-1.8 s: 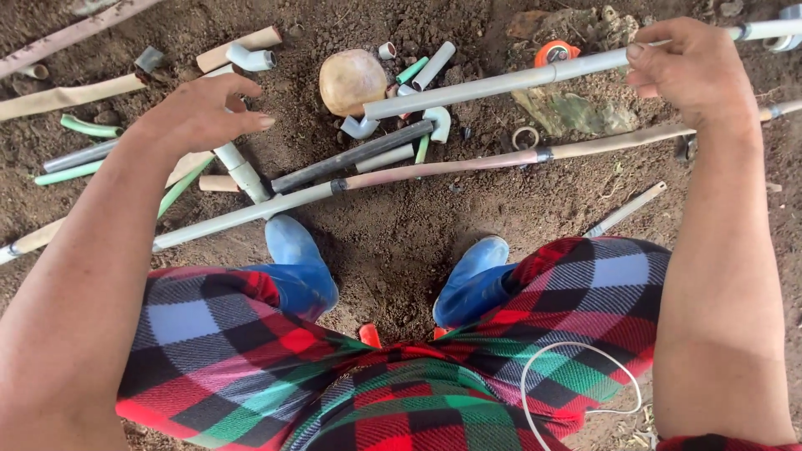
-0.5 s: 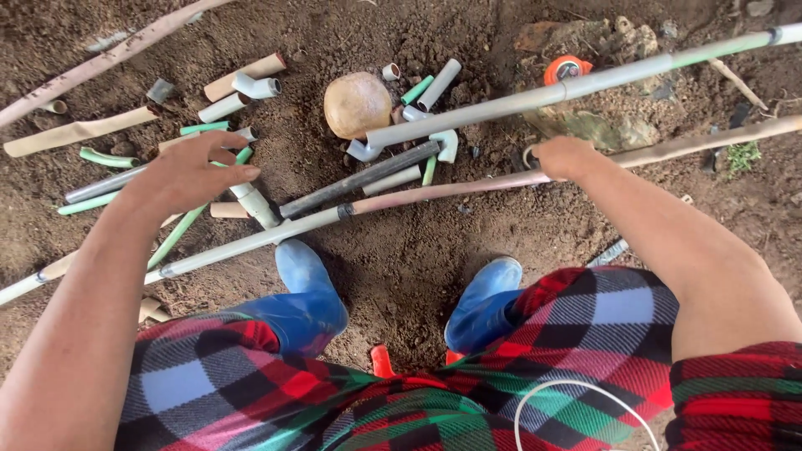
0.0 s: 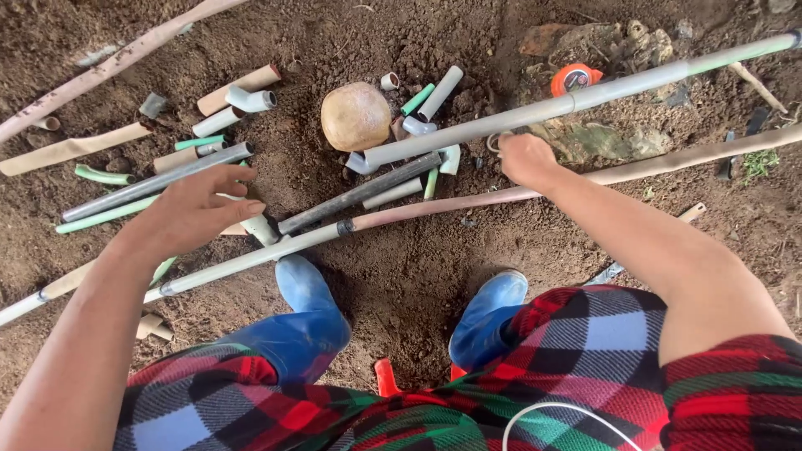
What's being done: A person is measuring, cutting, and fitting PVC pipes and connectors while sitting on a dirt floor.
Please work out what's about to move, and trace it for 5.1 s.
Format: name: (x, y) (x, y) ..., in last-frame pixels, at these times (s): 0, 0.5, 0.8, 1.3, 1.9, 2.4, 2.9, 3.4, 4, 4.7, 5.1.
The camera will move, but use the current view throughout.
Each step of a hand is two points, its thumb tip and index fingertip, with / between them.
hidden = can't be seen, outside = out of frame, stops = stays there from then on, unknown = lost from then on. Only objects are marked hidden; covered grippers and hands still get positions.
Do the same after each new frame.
hacksaw blade with taped handle: (652, 238) (652, 238) (652, 238) (652, 238) hidden hidden (516, 178) (592, 195) (538, 140) (526, 150) (520, 162)
short white pipe with coupling: (259, 227) (259, 227) (259, 227) (259, 227) (259, 227) (256, 214) (230, 212) (213, 204) stops
shorter dark gray pipe: (360, 193) (360, 193) (360, 193) (360, 193) (360, 193) (360, 193) (360, 193) (356, 220) (284, 222) (238, 232) (328, 256)
left hand: (259, 208)/(252, 176) (257, 218)/(250, 185) (247, 226)/(231, 200) (246, 166)/(233, 131) (145, 190)/(124, 164) (278, 213)/(250, 222) (262, 221)/(233, 202) (317, 249)/(307, 236) (268, 241)/(263, 228) (238, 220)/(237, 226) (195, 233)/(194, 212)
right hand: (516, 151)/(513, 149) (516, 161)/(511, 159) (704, 227)/(703, 224) (583, 248)/(588, 253) unknown

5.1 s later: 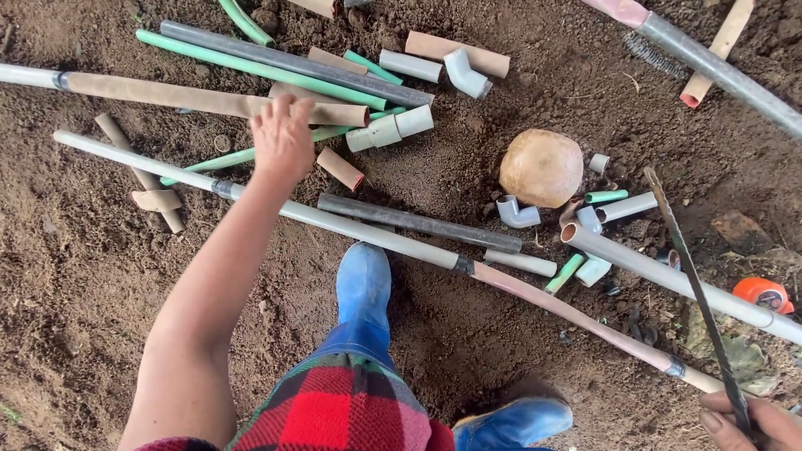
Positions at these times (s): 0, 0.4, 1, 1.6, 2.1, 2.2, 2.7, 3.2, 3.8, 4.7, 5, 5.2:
hacksaw blade with taped handle: (699, 298) (690, 303) (575, 323) outside hidden hidden hidden hidden hidden outside outside outside
tan hose joined to white pipe: (150, 94) (155, 98) (162, 87) (210, 97) (561, 189) (570, 202) (695, 379) (677, 379) (561, 271) (620, 293) (581, 280) (573, 277)
left hand: (295, 126)/(309, 102) (287, 123)/(290, 103) (285, 119)/(283, 88) (361, 101)/(359, 63) (568, 190)/(594, 164) (571, 192)/(597, 167) (638, 248)/(668, 206) (637, 244)/(648, 223) (578, 223)/(597, 181) (613, 229)/(605, 192) (605, 223)/(596, 184) (600, 222)/(594, 183)
right hand: (706, 422)/(713, 402) (699, 422)/(706, 402) (604, 396)/(598, 384) (801, 313)/outside (778, 296)/(764, 274) (740, 288)/(741, 255) (673, 255)/(696, 217) (645, 244)/(671, 238) (650, 252)/(676, 233) (620, 293)/(621, 281) (624, 251)/(632, 243) (622, 200)/(596, 211)

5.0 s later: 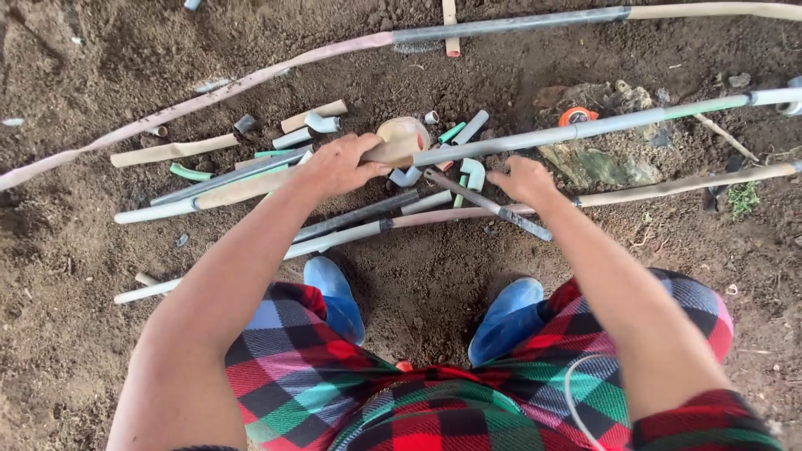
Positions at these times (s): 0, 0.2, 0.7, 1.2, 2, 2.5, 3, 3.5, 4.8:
long light gray pipe with green section: (599, 127) (599, 127) (634, 71) (667, 88) (664, 93) (661, 96) (657, 100) (665, 96) (666, 104)
tan hose joined to white pipe: (257, 185) (256, 187) (258, 185) (270, 193) (264, 199) (260, 199) (274, 187) (286, 192) (287, 188)
left hand: (387, 163)/(379, 146) (385, 165)/(379, 147) (391, 168)/(384, 145) (410, 158)/(407, 129) (410, 143)/(412, 121) (410, 146)/(406, 124) (421, 149)/(408, 134) (433, 141)/(439, 114) (444, 154)/(436, 148)
right hand: (491, 176)/(508, 168) (482, 145)/(478, 164) (479, 68)/(484, 85) (507, 83)/(515, 103) (500, 92)/(501, 109) (496, 99)/(497, 113) (492, 110)/(494, 123) (501, 98)/(500, 111) (497, 123)/(499, 138)

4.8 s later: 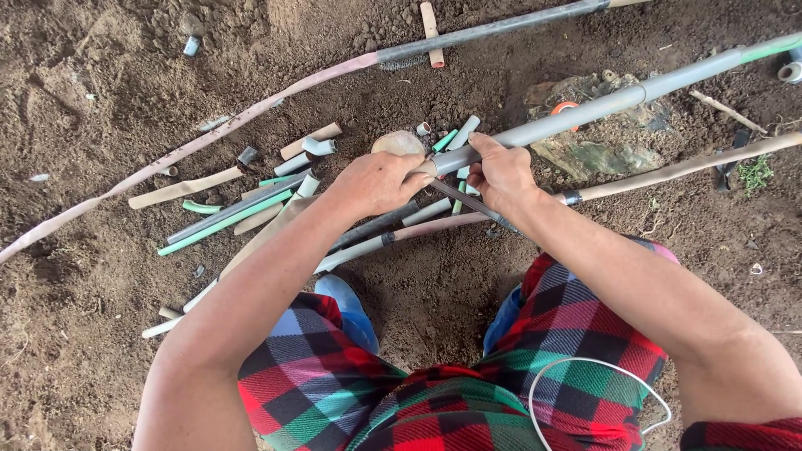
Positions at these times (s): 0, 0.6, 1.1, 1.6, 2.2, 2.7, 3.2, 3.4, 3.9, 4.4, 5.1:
tan hose joined to white pipe: (278, 222) (281, 226) (287, 222) (286, 237) (298, 227) (428, 164) (436, 170) (436, 169) (436, 169) (304, 225) (438, 173)
left hand: (423, 171)/(416, 167) (424, 169)/(420, 158) (429, 173)/(427, 162) (433, 175)/(426, 167) (426, 160)/(428, 148) (429, 167)/(432, 151) (433, 172)/(431, 163) (437, 173)/(429, 171) (437, 169)/(435, 163) (431, 180)/(428, 163) (436, 181)/(427, 178)

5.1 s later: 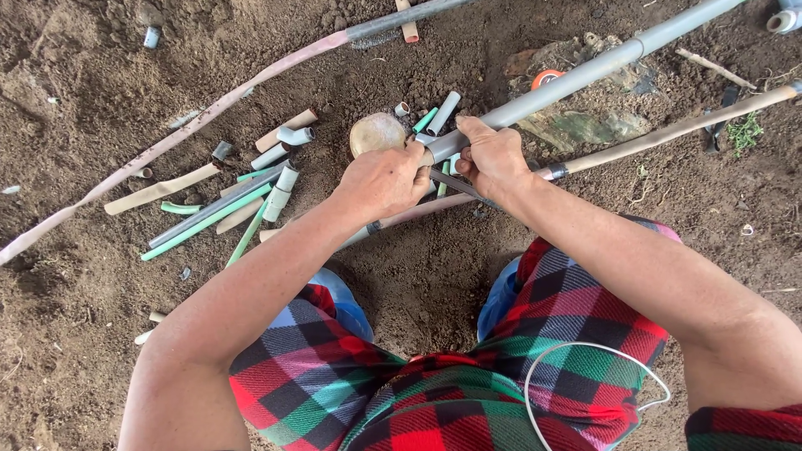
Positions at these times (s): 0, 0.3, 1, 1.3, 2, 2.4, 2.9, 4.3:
long light gray pipe with green section: (617, 56) (613, 60) (621, 41) (634, 26) (635, 21) (630, 24) (631, 26) (579, 52)
tan hose joined to white pipe: (424, 157) (292, 219) (420, 130) (307, 198) (437, 108) (438, 111) (441, 111) (448, 118)
left hand: (422, 165)/(414, 162) (430, 161)/(422, 133) (437, 135)/(417, 139) (454, 116)/(434, 113) (440, 119)/(439, 92) (443, 117)/(445, 93) (445, 119)/(442, 92) (458, 127)/(459, 120)
right hand: (460, 120)/(473, 131) (458, 124)/(466, 134) (560, 38)/(552, 45) (578, 25)/(574, 24) (577, 23)/(581, 17) (582, 20)/(583, 18) (584, 21)/(583, 20) (586, 21)/(588, 16)

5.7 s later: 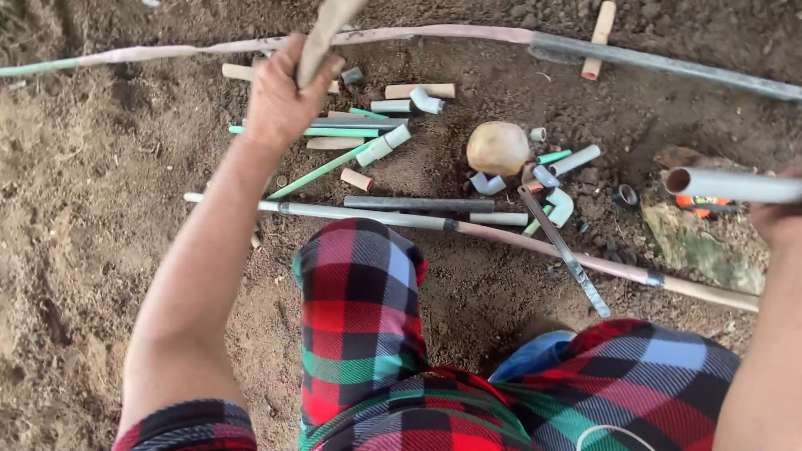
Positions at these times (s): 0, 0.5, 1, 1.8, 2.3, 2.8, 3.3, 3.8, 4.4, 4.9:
long light gray pipe with green section: (746, 187) (744, 199) (741, 212) (753, 235) (728, 227) (747, 205) outside outside outside outside
tan hose joined to white pipe: (313, 56) (137, 114) (272, 146) (271, 164) stops
longer dark gray pipe: (338, 123) (338, 123) (338, 123) (338, 123) (338, 123) (311, 120) (329, 91) (403, 159) (434, 156) (432, 156)
left hand: (331, 61)/(322, 72) (246, 35)/(236, 60) (293, 158)/(276, 159) (332, 140)/(326, 140) (331, 132)/(347, 109) (343, 127)/(345, 115) (410, 101)/(424, 52) (495, 169)/(504, 131) (524, 162)/(531, 120) (531, 157)/(542, 118)

